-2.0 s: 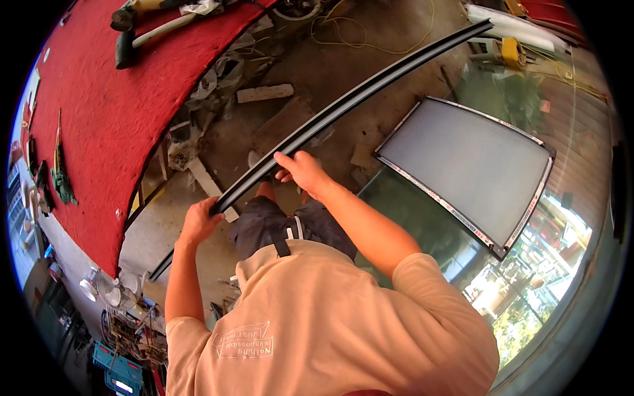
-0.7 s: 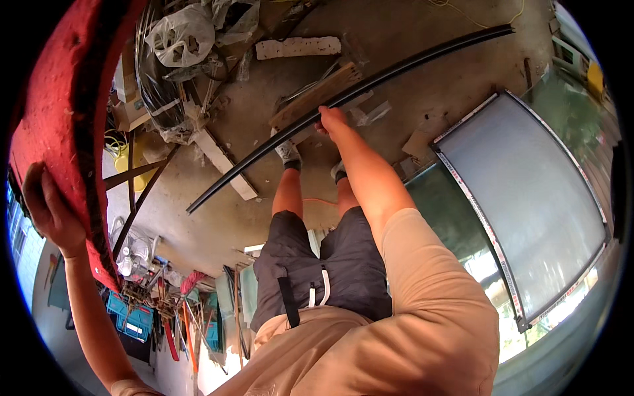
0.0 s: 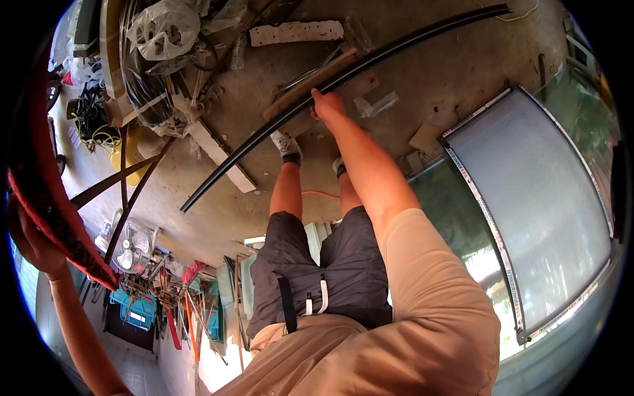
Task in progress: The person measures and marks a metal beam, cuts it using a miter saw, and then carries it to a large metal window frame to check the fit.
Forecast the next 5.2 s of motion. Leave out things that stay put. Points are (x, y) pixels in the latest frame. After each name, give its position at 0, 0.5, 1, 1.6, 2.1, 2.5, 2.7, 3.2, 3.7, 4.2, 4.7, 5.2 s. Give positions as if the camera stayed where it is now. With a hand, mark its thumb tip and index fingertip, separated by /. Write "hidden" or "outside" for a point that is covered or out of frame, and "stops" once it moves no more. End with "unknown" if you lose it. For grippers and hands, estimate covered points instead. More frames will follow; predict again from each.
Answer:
right hand: (312, 90)/(313, 106) (311, 93)/(311, 105) (302, 106)/(302, 122) (291, 106)/(297, 123) (295, 108)/(302, 125) (290, 246)/(288, 237) (299, 270)/(297, 263) (322, 349)/(318, 343) (250, 365)/(237, 339) unknown

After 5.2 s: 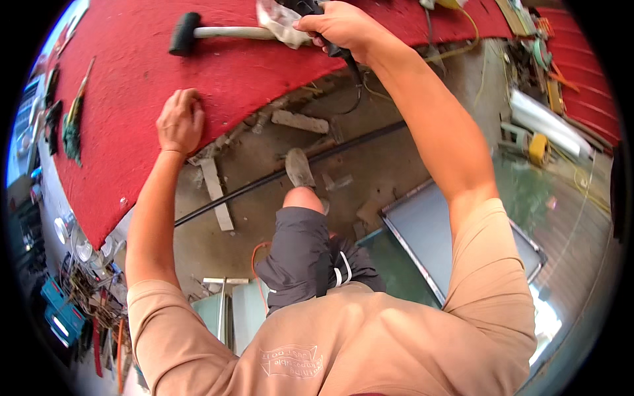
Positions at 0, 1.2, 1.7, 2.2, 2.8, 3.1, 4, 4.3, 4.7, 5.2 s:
yellow and black angle grinder: (305, 8) (372, 186) (321, 164) (342, 169) (316, 174) (318, 175) stops
left hand: (195, 103)/(195, 95) (372, 181)/(375, 181) (315, 149)/(315, 152) (344, 158)/(340, 160) (319, 169)/(314, 172) (322, 167)/(318, 172) (326, 169)/(319, 174) stops
right hand: (296, 30)/(305, 36) (376, 231)/(376, 228) (383, 217)/(385, 228) (419, 193)/(425, 194) (324, 204)/(332, 193) (326, 209)/(334, 203) stops

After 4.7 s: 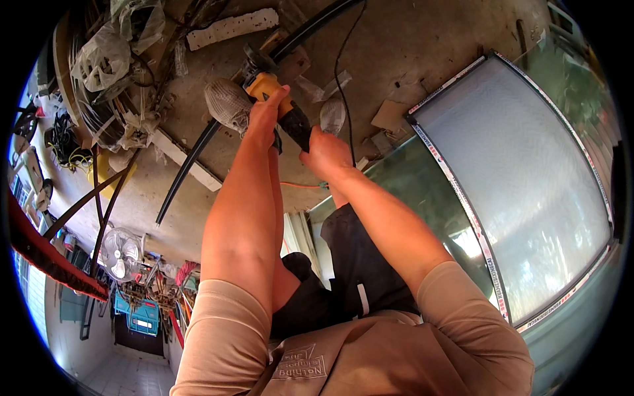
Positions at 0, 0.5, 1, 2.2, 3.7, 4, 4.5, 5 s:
yellow and black angle grinder: (277, 101) (276, 101) (276, 101) (277, 97) (275, 97) (255, 108) (355, 108) hidden
left hand: (286, 86)/(282, 94) (285, 87)/(281, 95) (284, 88)/(280, 95) (286, 84)/(283, 93) (283, 83)/(280, 90) (259, 94)/(264, 98) (128, 183)/(122, 164) (27, 205)/(25, 215)
right hand: (306, 156)/(318, 141) (306, 157)/(317, 141) (306, 156)/(317, 141) (309, 154)/(320, 138) (307, 155)/(319, 138) (297, 178)/(302, 163) (401, 213)/(405, 189) unknown

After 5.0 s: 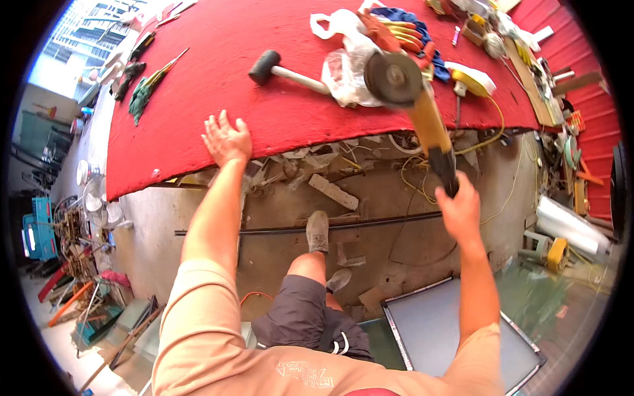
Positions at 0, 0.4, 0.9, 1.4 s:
yellow and black angle grinder: (424, 117) (307, 23) hidden hidden
left hand: (237, 121)/(219, 113) (242, 126)/(224, 115) (237, 121)/(219, 110) (226, 115)/(210, 104)
right hand: (439, 189)/(446, 179) (349, 57)/(358, 49) (338, 73)/(348, 56) (365, 244)/(365, 251)

